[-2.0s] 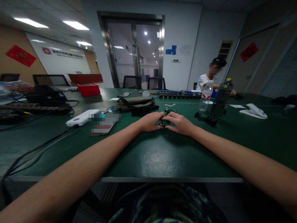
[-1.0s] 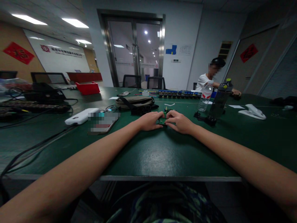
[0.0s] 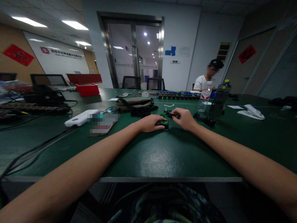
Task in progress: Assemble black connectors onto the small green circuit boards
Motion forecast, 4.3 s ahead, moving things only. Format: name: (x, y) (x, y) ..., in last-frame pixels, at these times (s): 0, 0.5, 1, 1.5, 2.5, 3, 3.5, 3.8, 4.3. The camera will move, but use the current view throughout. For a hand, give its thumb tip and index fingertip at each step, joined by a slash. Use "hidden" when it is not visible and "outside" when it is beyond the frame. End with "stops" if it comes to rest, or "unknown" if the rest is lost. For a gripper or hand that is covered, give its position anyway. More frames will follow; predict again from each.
flat black plastic cover: (173, 115) (167, 120) (165, 119) (165, 117) (164, 120) stops
left hand: (164, 128)/(166, 122) (166, 125)/(167, 117) (165, 120)/(163, 122) (163, 114)/(162, 120) (164, 118)/(161, 123) (164, 118)/(160, 124) (166, 117)/(159, 123) (167, 118)/(159, 123) (165, 119)/(163, 121)
right hand: (173, 118)/(170, 117) (171, 119)/(167, 120) (167, 123)/(162, 120) (167, 121)/(164, 115) (167, 123)/(165, 119) (166, 123)/(165, 120) stops

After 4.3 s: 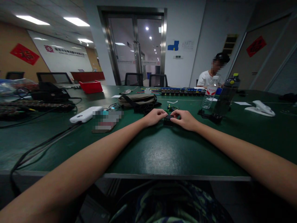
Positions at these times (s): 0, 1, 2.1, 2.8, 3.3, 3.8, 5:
black plastic connector housing: hidden hidden hidden (148, 108) (154, 112) (159, 116) (161, 116)
left hand: (169, 115)/(167, 118) (167, 121)/(168, 118) (158, 113)/(159, 111) (149, 112)/(148, 109) (157, 116)/(158, 111) (162, 122)/(162, 114) (164, 122)/(163, 117)
right hand: (170, 120)/(170, 118) (171, 120)/(170, 120) (173, 123)/(172, 121) (200, 118)/(197, 115) (182, 116)/(178, 110) (177, 117)/(176, 110) (178, 116)/(176, 110)

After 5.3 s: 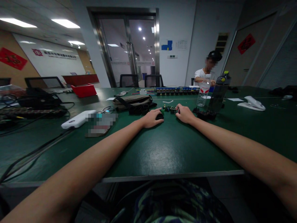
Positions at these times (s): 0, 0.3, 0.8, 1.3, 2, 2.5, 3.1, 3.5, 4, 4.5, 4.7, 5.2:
right hand: (177, 114)/(175, 110) (182, 112)/(184, 108) (182, 112)/(184, 111) (171, 115)/(167, 113) (168, 120)/(167, 119) (169, 121)/(167, 121) (170, 122)/(167, 120) (170, 121)/(167, 120) (167, 123)/(167, 121) stops

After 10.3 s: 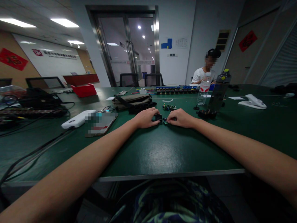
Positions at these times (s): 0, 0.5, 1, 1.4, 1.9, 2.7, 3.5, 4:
right hand: (169, 122)/(166, 124) (176, 110)/(174, 111) (172, 120)/(168, 117) (168, 122)/(163, 119) (169, 121)/(167, 119) stops

